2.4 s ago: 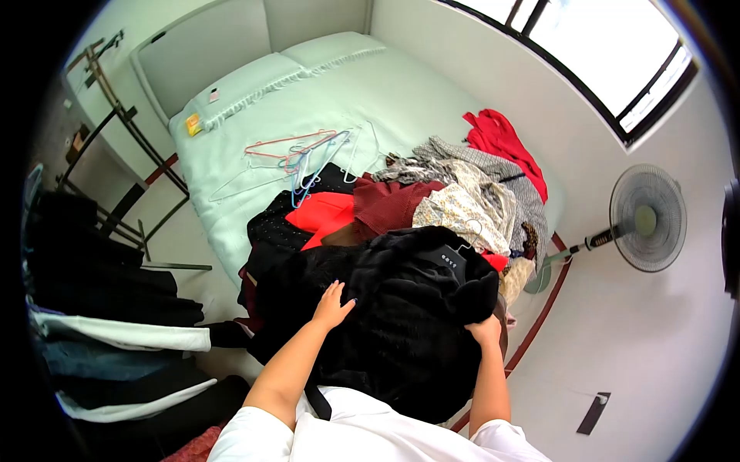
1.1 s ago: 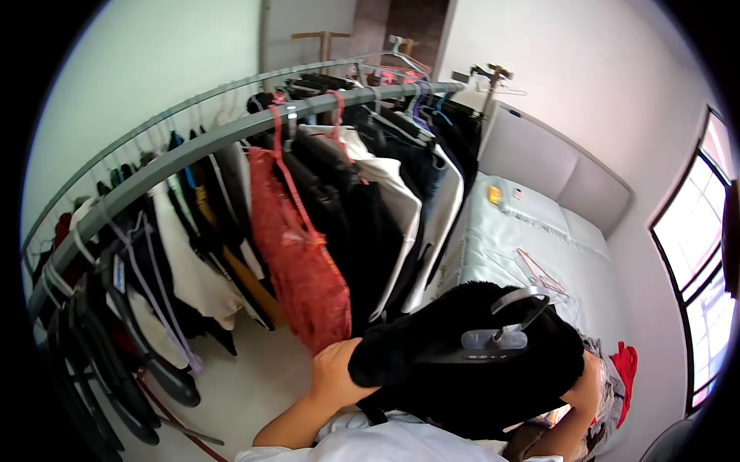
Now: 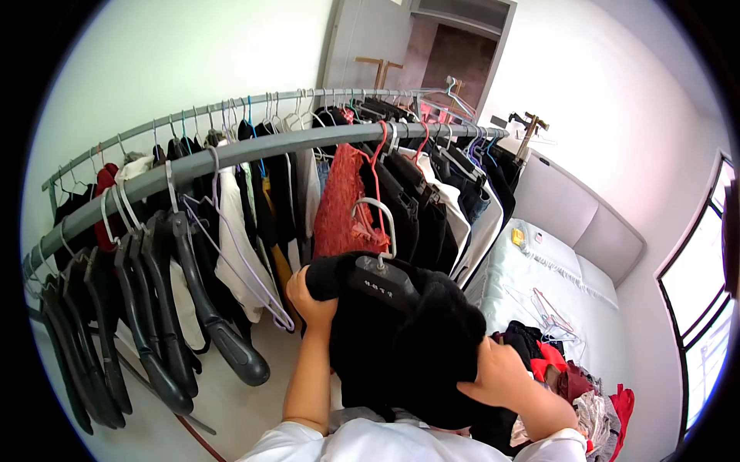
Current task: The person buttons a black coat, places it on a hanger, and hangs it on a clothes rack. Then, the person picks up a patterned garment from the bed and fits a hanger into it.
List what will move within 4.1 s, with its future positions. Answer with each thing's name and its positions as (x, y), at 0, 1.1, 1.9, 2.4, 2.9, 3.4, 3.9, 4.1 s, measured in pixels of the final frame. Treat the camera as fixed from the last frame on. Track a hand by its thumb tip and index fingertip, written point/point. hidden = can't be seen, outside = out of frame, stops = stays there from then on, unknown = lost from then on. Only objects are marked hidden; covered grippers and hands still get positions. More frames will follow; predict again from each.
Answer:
black fur coat on a black hanger: (399, 341) (374, 267) (360, 259) (358, 263) (359, 271) (352, 267) stops
left hand: (329, 279)/(310, 266) (307, 187)/(296, 176) (321, 219)/(295, 198) (309, 229)/(295, 219) (343, 264)/(334, 261) (323, 287)/(308, 274) (320, 296)/(315, 291) (342, 308)/(336, 305)
right hand: (462, 384)/(478, 331) (409, 255)/(431, 239) (401, 261)/(417, 242) (398, 266)/(415, 250) (404, 265)/(419, 243) (401, 263)/(412, 231) (387, 263)/(401, 231) (391, 258)/(409, 228)

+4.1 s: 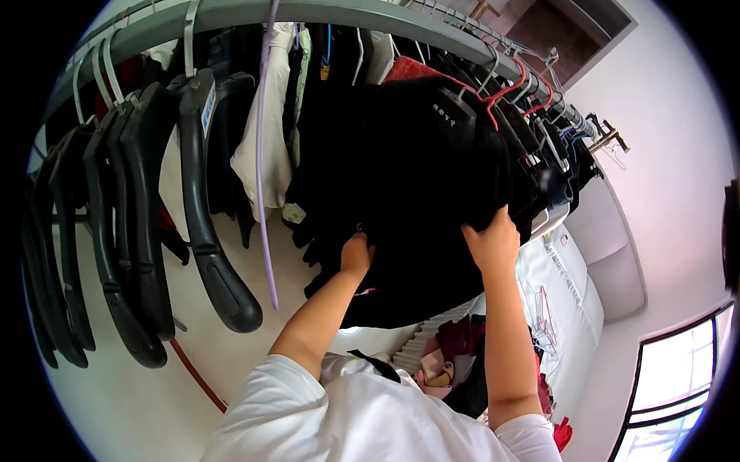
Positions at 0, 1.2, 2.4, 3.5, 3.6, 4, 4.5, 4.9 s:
floral patterned satin garment: hidden (542, 416) (516, 424) (556, 421) (565, 414) (551, 393) (571, 380) (606, 375)
left hand: (370, 246)/(366, 239) (436, 305)/(430, 260) (488, 350)/(497, 343) (508, 380)/(511, 372) (514, 388)/(520, 380) (520, 379)/(524, 381) (574, 351)/(576, 350) (592, 341)/(594, 337)
right hand: (468, 222)/(501, 197) (423, 324)/(432, 315) (507, 438)/(514, 445) (513, 409)/(505, 413) (512, 399)/(505, 401) (521, 404)/(503, 401) (563, 392)/(565, 388) (608, 412)/(611, 410)

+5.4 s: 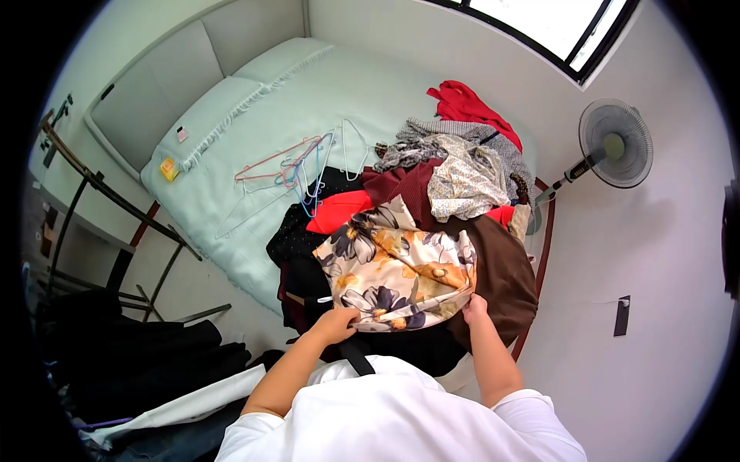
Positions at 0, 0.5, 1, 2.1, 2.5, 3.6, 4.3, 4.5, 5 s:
floral patterned satin garment: (399, 271) (387, 271) (393, 228) (400, 252) (403, 254) (368, 254) (376, 256) (378, 255) (383, 251)
left hand: (354, 330)/(354, 322) (356, 341)/(354, 331) (393, 319)/(392, 309) (386, 299)/(383, 282) (330, 273)/(328, 270) (285, 275)/(288, 275) (318, 240)/(312, 233) (320, 226)/(313, 224) (309, 210)/(312, 210)
right hand: (471, 290)/(467, 286) (447, 262)/(447, 258) (506, 218)/(504, 219) (457, 285)/(451, 285) (490, 283)/(480, 278) (425, 269)/(428, 267) (407, 310)/(412, 296) (408, 314)/(412, 297) (407, 318)/(412, 299)

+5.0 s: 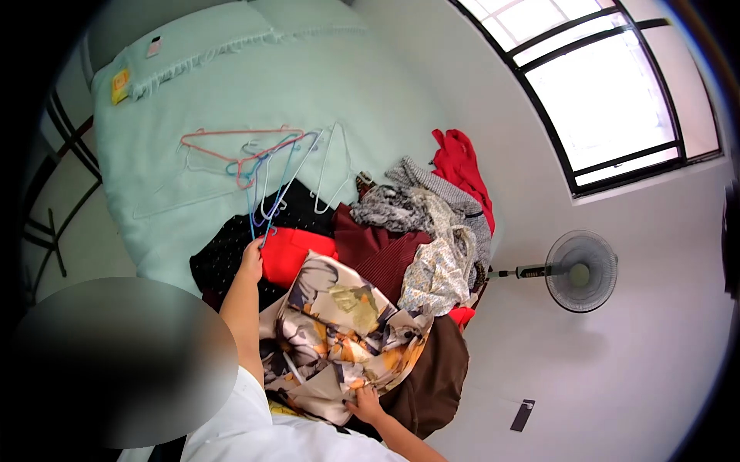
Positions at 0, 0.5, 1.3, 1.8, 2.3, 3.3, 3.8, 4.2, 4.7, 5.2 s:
floral patterned satin garment: (341, 337) (344, 340) (359, 384) (359, 384) (343, 357) (369, 370) (379, 387) (362, 375) (333, 337) (327, 334)
blue plastic hanger: (266, 194) (252, 240) (339, 416) outside (412, 457) (418, 452) (435, 435) (415, 437) (446, 413) (427, 394)
left hand: (259, 239)/(263, 239) (246, 273)/(246, 269) (297, 443)/(308, 436) outside (265, 400)/(253, 379) (324, 355)/(322, 349) (353, 373)/(356, 367) (278, 367)/(281, 362) (228, 355)/(218, 344) (233, 366)/(214, 352)
right hand: (345, 405)/(353, 385) (344, 404)/(351, 386) (385, 401)/(395, 390) (412, 424)/(441, 406) (417, 450)/(413, 450) (423, 443)/(417, 443) (443, 433)/(437, 432) (425, 430)/(422, 429) (455, 417)/(448, 419) (413, 407)/(412, 406)

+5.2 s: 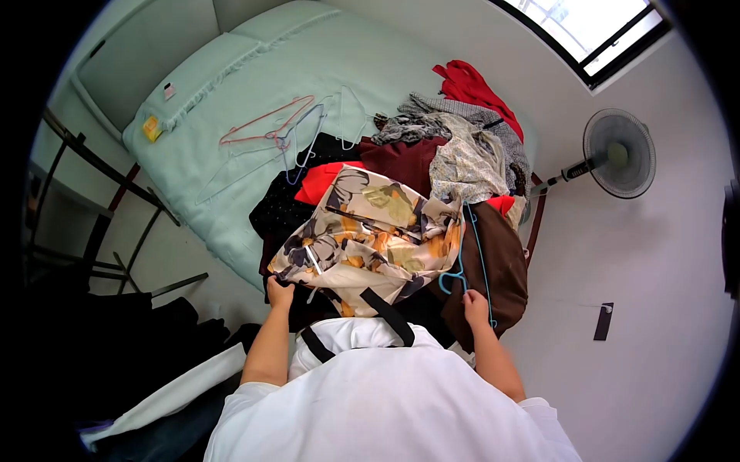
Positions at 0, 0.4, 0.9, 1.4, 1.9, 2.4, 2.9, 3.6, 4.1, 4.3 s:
floral patterned satin garment: (372, 240) (369, 238) (370, 234) (364, 240) (365, 241) (366, 240) (370, 247) (387, 271) (379, 273) (378, 275)
blue plastic hanger: (472, 268) (466, 267) (494, 257) (475, 254) (461, 252) (456, 255) (426, 261) (417, 280) (388, 284) (395, 287)
left hand: (291, 285)/(274, 277) (285, 288)/(267, 269) (281, 243)/(274, 244) (309, 292)/(294, 288) (309, 307)/(307, 300) (317, 306)/(313, 303) (288, 307)/(287, 306) (315, 325)/(315, 325) (327, 335)/(321, 331) (324, 338)/(320, 337)
right hand: (466, 293)/(466, 294) (459, 298)/(463, 293) (515, 280)/(511, 286) (505, 279)/(500, 284) (497, 274)/(493, 279) (497, 277)/(494, 282) (471, 273)/(471, 280) (473, 266)/(483, 268) (449, 244)/(459, 248) (446, 245)/(459, 247)

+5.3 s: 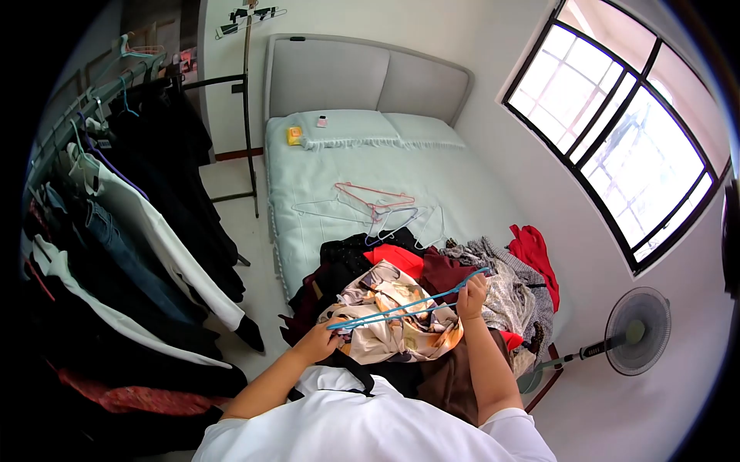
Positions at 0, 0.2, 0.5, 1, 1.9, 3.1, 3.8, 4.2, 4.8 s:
floral patterned satin garment: (393, 314) (393, 313) (392, 313) (392, 316) (390, 315) (389, 315) (382, 323) (389, 318) (419, 317)
blue plastic hanger: (410, 305) (411, 307) (415, 315) (431, 339) (410, 325) (405, 335) (370, 318) (343, 287) (358, 284)
left hand: (339, 336)/(344, 326) (340, 335)/(345, 325) (343, 334)/(345, 328) (351, 337)/(353, 338) (339, 338)/(342, 333) (343, 348)/(349, 342) (339, 326)/(340, 327) (309, 327)/(310, 338) (323, 319)/(321, 330)
right hand: (462, 285)/(465, 291) (460, 290)/(463, 294) (461, 299)/(465, 305) (467, 309)/(476, 312) (467, 305)/(474, 313) (458, 316)/(462, 325) (389, 301)/(396, 299) (382, 326)/(397, 316) (477, 327)/(478, 320)

